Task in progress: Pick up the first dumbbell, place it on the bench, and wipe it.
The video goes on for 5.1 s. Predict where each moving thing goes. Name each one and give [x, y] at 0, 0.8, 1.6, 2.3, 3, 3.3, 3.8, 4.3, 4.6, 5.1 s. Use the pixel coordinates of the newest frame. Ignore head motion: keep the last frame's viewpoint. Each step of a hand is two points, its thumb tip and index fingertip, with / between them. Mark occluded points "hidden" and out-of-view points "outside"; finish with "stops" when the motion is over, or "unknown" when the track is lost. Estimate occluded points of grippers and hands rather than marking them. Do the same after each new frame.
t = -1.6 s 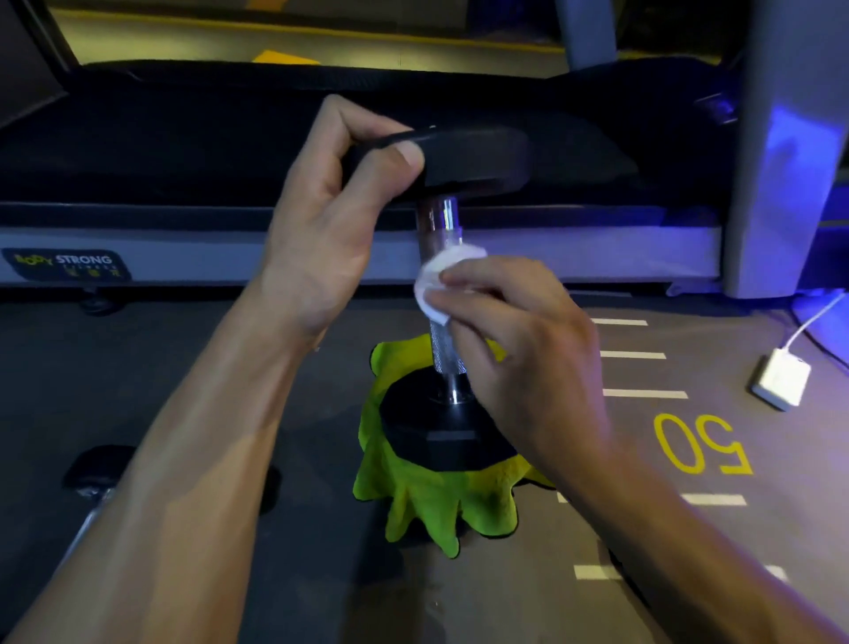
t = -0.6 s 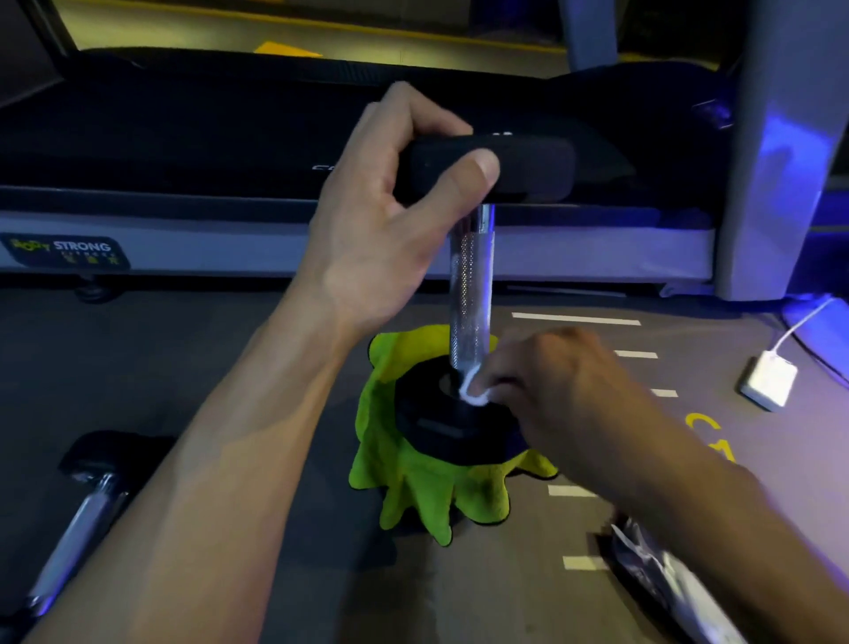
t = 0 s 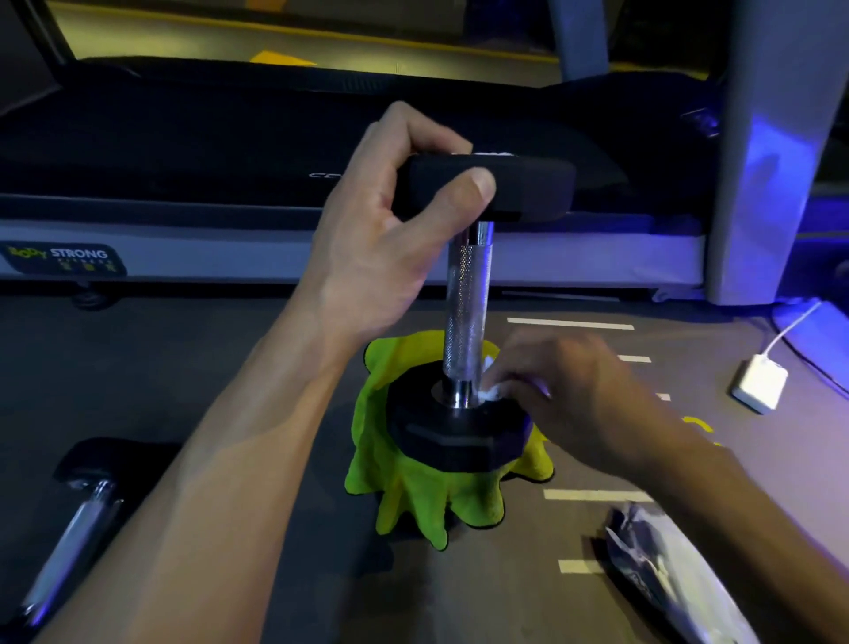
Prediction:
white wet wipe: [490, 382] [461, 345] [498, 268] [446, 398] [501, 379] [465, 367] [473, 279] [485, 273] [508, 305] [519, 333]
left hand: [481, 169]/[465, 157] [460, 160]/[450, 151] [482, 162]/[474, 152] [489, 162]/[474, 154] [475, 159]/[468, 152] [476, 157]/[467, 149] [478, 154]/[469, 146] [466, 153]/[456, 147] [482, 159]/[467, 149] [480, 163]/[463, 156]
right hand: [500, 387]/[488, 400] [485, 358]/[456, 347] [513, 248]/[507, 235] [455, 399]/[442, 414] [509, 372]/[488, 383] [472, 378]/[459, 373] [473, 277]/[467, 266] [483, 297]/[478, 282] [516, 253]/[527, 289] [490, 251]/[526, 309]

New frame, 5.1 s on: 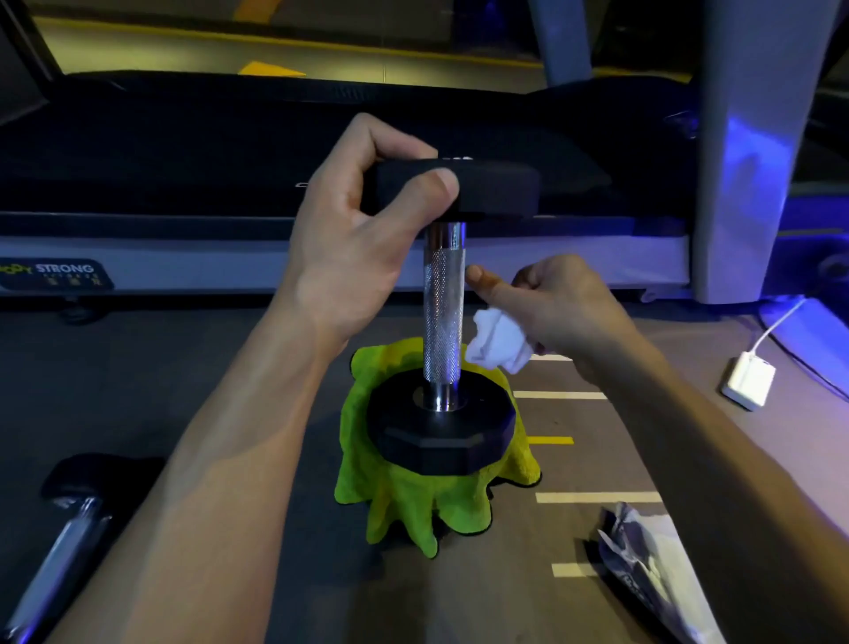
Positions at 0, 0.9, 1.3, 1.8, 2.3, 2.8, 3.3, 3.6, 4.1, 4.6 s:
white wet wipe: [499, 340] [506, 316] [497, 291] [461, 279] [475, 261] [490, 265] [504, 276] [506, 282] [508, 295] [479, 291]
left hand: [447, 176]/[432, 168] [452, 174]/[436, 163] [450, 173]/[434, 164] [445, 172]/[432, 163] [462, 183]/[439, 171] [450, 166]/[434, 160] [453, 173]/[442, 151] [433, 173]/[453, 142] [492, 283]/[466, 150] [460, 279]/[462, 149]
right hand: [467, 260]/[505, 316] [523, 279]/[516, 295] [508, 247]/[513, 282] [465, 286]/[470, 243] [474, 219]/[431, 243] [506, 248]/[485, 292] [519, 225]/[525, 255] [551, 227]/[517, 288] [556, 242]/[523, 267] [537, 226]/[514, 265]

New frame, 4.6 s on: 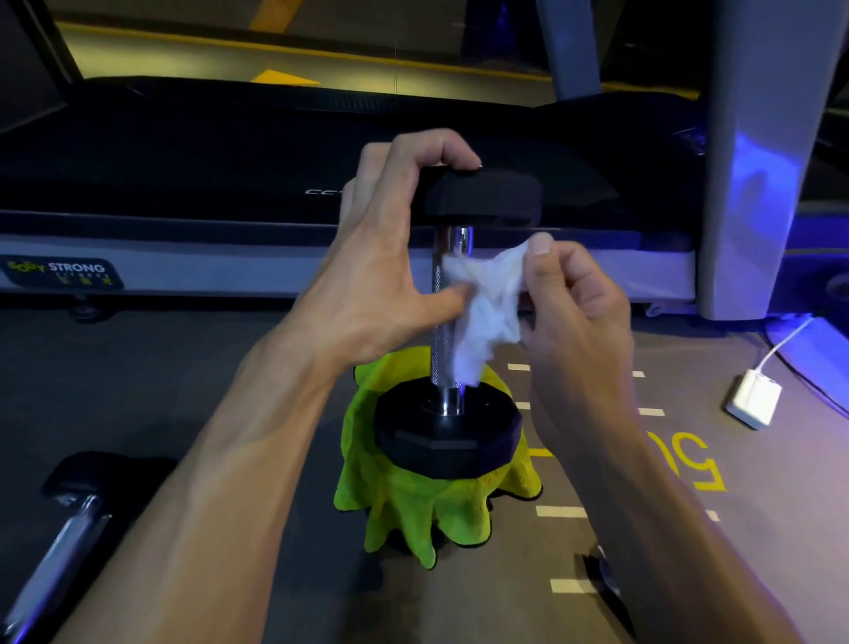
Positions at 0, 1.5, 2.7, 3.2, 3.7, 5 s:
black dumbbell with thin faceted heads: [450, 319] [451, 317] [439, 335] [435, 331] [435, 337] [438, 327]
white wet wipe: [484, 303] [553, 327] [445, 287] [439, 285] [456, 268] [482, 285]
left hand: [466, 290]/[472, 165] [473, 267]/[468, 160] [438, 226]/[476, 167] [434, 222]/[470, 162] [439, 224]/[472, 168] [437, 217]/[471, 156]
right hand: [543, 241]/[520, 279] [586, 300]/[583, 308] [442, 265]/[439, 278] [443, 265]/[427, 273] [442, 281]/[424, 280] [424, 271]/[413, 323]

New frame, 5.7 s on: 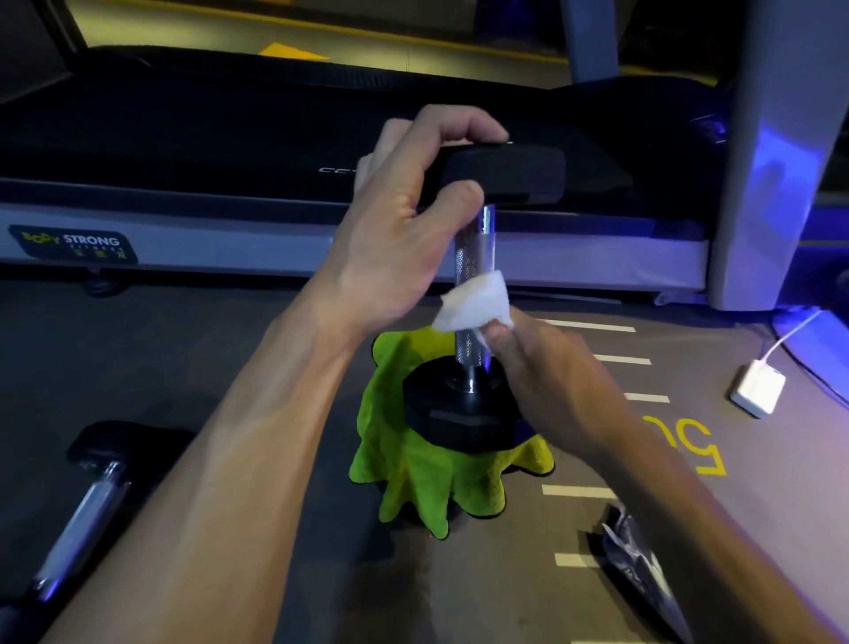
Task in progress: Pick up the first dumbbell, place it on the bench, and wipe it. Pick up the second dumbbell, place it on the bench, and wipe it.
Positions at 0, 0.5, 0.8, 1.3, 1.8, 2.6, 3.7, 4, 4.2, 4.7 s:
black dumbbell with thin faceted heads: [474, 295] [478, 298] [476, 293] [479, 299] [480, 300] [476, 302] [261, 575] [265, 584] [267, 556] [278, 568]
white wet wipe: [474, 304] [509, 280] [471, 328] [471, 367] [493, 303] [493, 348] [380, 632] [355, 627] [353, 598] [324, 608]
left hand: [474, 185]/[517, 137] [479, 184]/[519, 132] [479, 181]/[518, 128] [484, 189]/[524, 133] [478, 184]/[512, 129] [479, 192]/[518, 141] [300, 485]/[311, 525] [287, 518]/[286, 564] [281, 507]/[286, 534] [180, 506]/[173, 511]
right hand: [486, 321]/[477, 349] [505, 285]/[502, 296] [463, 347]/[448, 341] [483, 377]/[476, 394] [497, 302]/[497, 316] [494, 359]/[498, 391] [344, 638]/[365, 600] [349, 616]/[336, 569] [355, 578]/[340, 545] [326, 584]/[317, 550]

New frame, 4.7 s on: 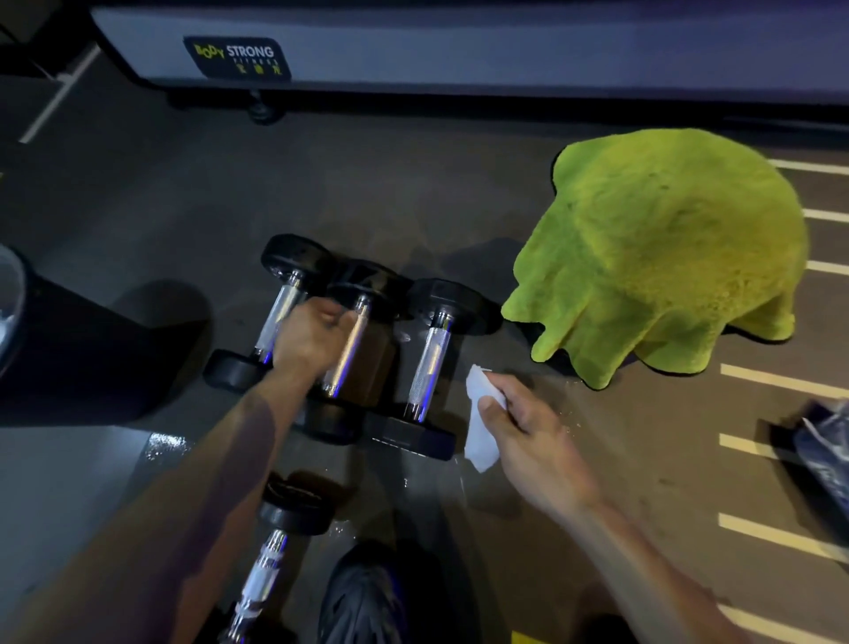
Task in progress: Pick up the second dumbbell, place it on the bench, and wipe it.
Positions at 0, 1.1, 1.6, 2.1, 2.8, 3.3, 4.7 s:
black dumbbell with thick round heads: [346, 351] outside outside outside outside outside outside
white wet wipe: [482, 417] outside outside outside outside [749, 131] [782, 62]
left hand: [351, 313]/[345, 316] outside outside outside outside outside unknown
right hand: [485, 399]/[475, 370] outside outside outside [789, 168]/outside [746, 172]/[703, 153] [802, 121]/[757, 81]

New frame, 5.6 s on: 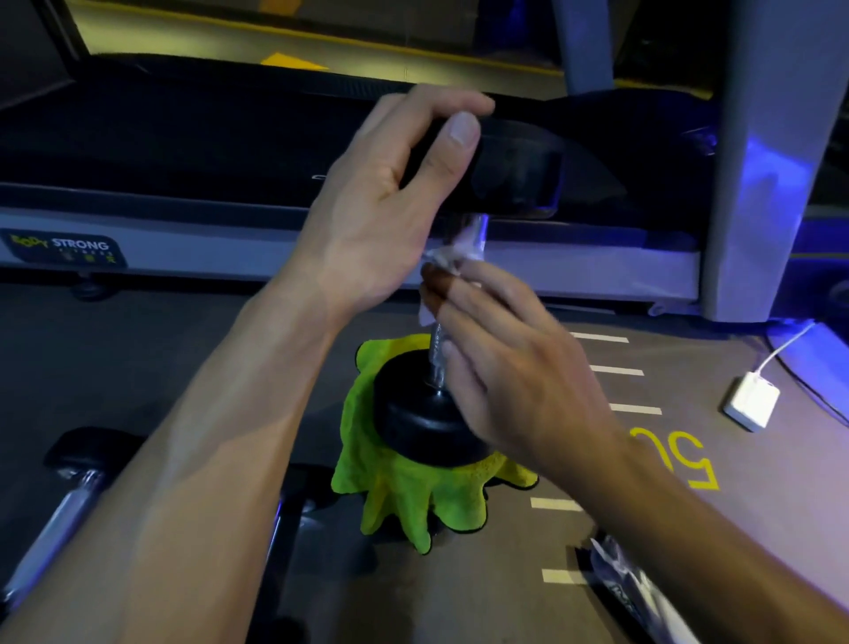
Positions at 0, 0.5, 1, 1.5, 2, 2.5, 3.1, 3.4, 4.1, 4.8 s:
black dumbbell with thick round heads: [454, 285] [454, 294] [456, 294] [452, 291] [440, 289] [432, 286] [435, 290] [438, 290] [434, 296] [424, 295]
white wet wipe: [447, 266] [460, 293] [436, 380] [442, 320] [448, 244] [440, 265] [433, 254] [425, 364] [432, 251] [449, 264]
left hand: [457, 113]/[485, 96] [455, 112]/[484, 101] [495, 127]/[482, 113] [481, 138]/[470, 121] [447, 127]/[442, 117] [434, 126]/[430, 112] [442, 131]/[434, 117] [470, 128]/[444, 117] [459, 141]/[433, 127] [440, 136]/[415, 123]
right hand: [460, 329]/[443, 285] [470, 315]/[451, 295] [451, 381]/[432, 378] [457, 326]/[442, 309] [473, 242]/[464, 229] [458, 303]/[449, 269] [464, 304]/[444, 258] [389, 406]/[407, 387] [460, 276]/[453, 262] [470, 277]/[464, 272]

